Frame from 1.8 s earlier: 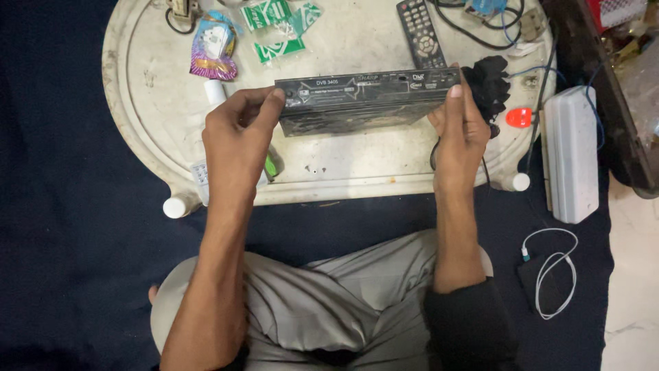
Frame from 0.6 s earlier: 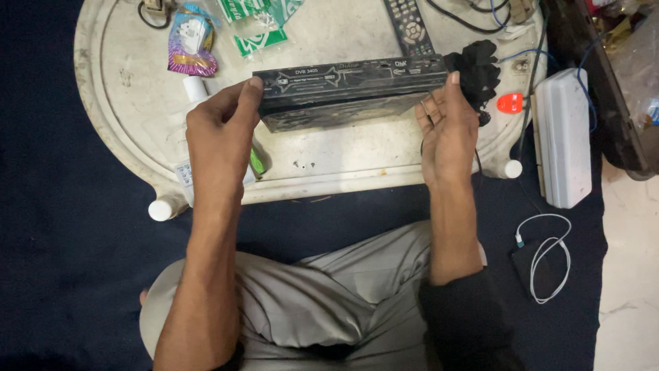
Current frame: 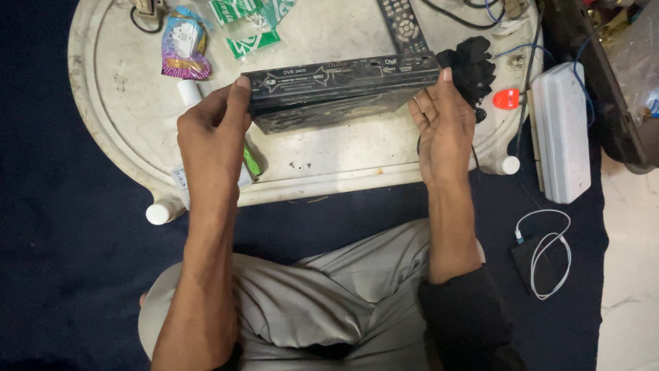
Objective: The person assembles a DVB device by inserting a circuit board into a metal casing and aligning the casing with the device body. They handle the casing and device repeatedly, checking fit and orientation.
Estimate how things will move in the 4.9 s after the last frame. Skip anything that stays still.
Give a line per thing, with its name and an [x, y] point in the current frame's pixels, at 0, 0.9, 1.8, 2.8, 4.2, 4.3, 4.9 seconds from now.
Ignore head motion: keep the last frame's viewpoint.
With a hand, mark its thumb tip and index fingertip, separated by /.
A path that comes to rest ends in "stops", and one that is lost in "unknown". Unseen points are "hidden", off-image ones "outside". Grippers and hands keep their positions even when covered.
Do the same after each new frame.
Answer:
right hand: [450, 77]/[423, 78] [448, 77]/[423, 88] [451, 66]/[425, 73] [448, 67]/[420, 70] [409, 98]/[416, 53] [402, 104]/[419, 54] [402, 92]/[415, 54]

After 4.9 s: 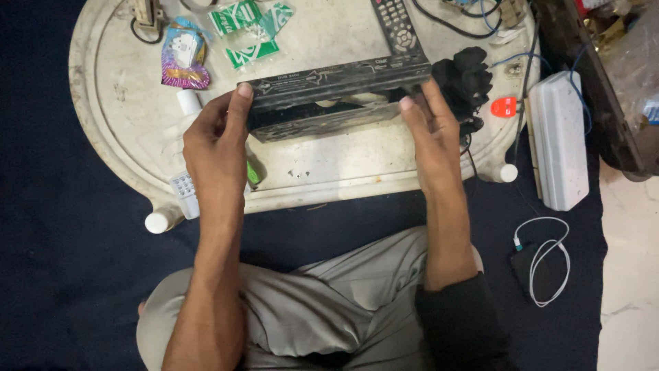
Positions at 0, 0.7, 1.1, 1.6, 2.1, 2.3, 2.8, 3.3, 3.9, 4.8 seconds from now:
black DVB front panel: [338, 80] [338, 82] [340, 75] [335, 80] [330, 90] [319, 89] [312, 80] [309, 84] [309, 79] [290, 91]
left hand: [243, 90]/[245, 97] [248, 95]/[251, 103] [246, 92]/[248, 91] [281, 114]/[237, 95] [297, 125]/[261, 96] [288, 116]/[260, 98] [278, 97]/[260, 85] [276, 88]/[247, 76] [265, 83]/[254, 69] [342, 129]/[333, 94]
right hand: [402, 104]/[416, 67] [411, 105]/[420, 64] [406, 108]/[427, 56] [406, 110]/[419, 62] [405, 114]/[423, 64] [396, 109]/[406, 71] [392, 101]/[402, 75] [392, 103]/[398, 77] [379, 110]/[405, 78] [418, 101]/[408, 66]

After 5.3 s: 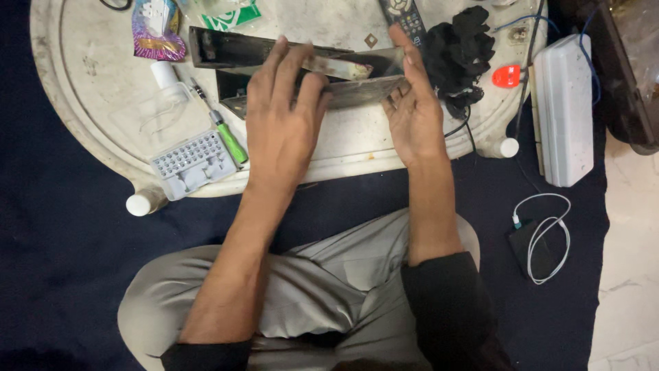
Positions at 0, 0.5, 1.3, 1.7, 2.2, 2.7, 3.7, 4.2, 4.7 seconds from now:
DVB receiver body with metal casing: [317, 87] [313, 88] [295, 87] [287, 82] [283, 78] [283, 73] [280, 78] [276, 77] [273, 80]
left hand: [326, 97]/[321, 76] [323, 95]/[320, 69] [366, 91]/[364, 74] [340, 81]/[336, 62] [359, 82]/[353, 37] [360, 79]/[356, 47] [362, 82]/[351, 55] [360, 81]/[347, 52] [356, 81]/[342, 59]
right hand: [411, 62]/[397, 29] [416, 63]/[396, 30] [405, 72]/[387, 41] [371, 102]/[382, 41] [369, 98]/[381, 42] [370, 92]/[381, 36] [368, 92]/[381, 41] [365, 94]/[377, 41] [362, 93]/[376, 42]

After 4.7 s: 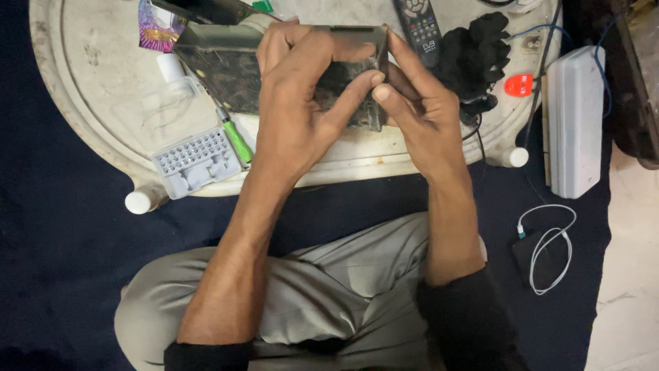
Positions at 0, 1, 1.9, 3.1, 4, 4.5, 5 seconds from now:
DVB receiver body with metal casing: [285, 74] [281, 71] [278, 73] [274, 68] [282, 73] [294, 81] [287, 85]
left hand: [375, 81]/[362, 57] [367, 83]/[346, 56] [355, 79]/[330, 41] [363, 77]/[345, 44] [383, 87]/[371, 60] [389, 94]/[382, 82] [386, 98]/[377, 86]
right hand: [376, 92]/[394, 39] [358, 122]/[385, 32] [354, 139]/[379, 41] [362, 119]/[378, 42] [375, 92]/[393, 42] [373, 105]/[395, 46] [372, 110]/[386, 48]

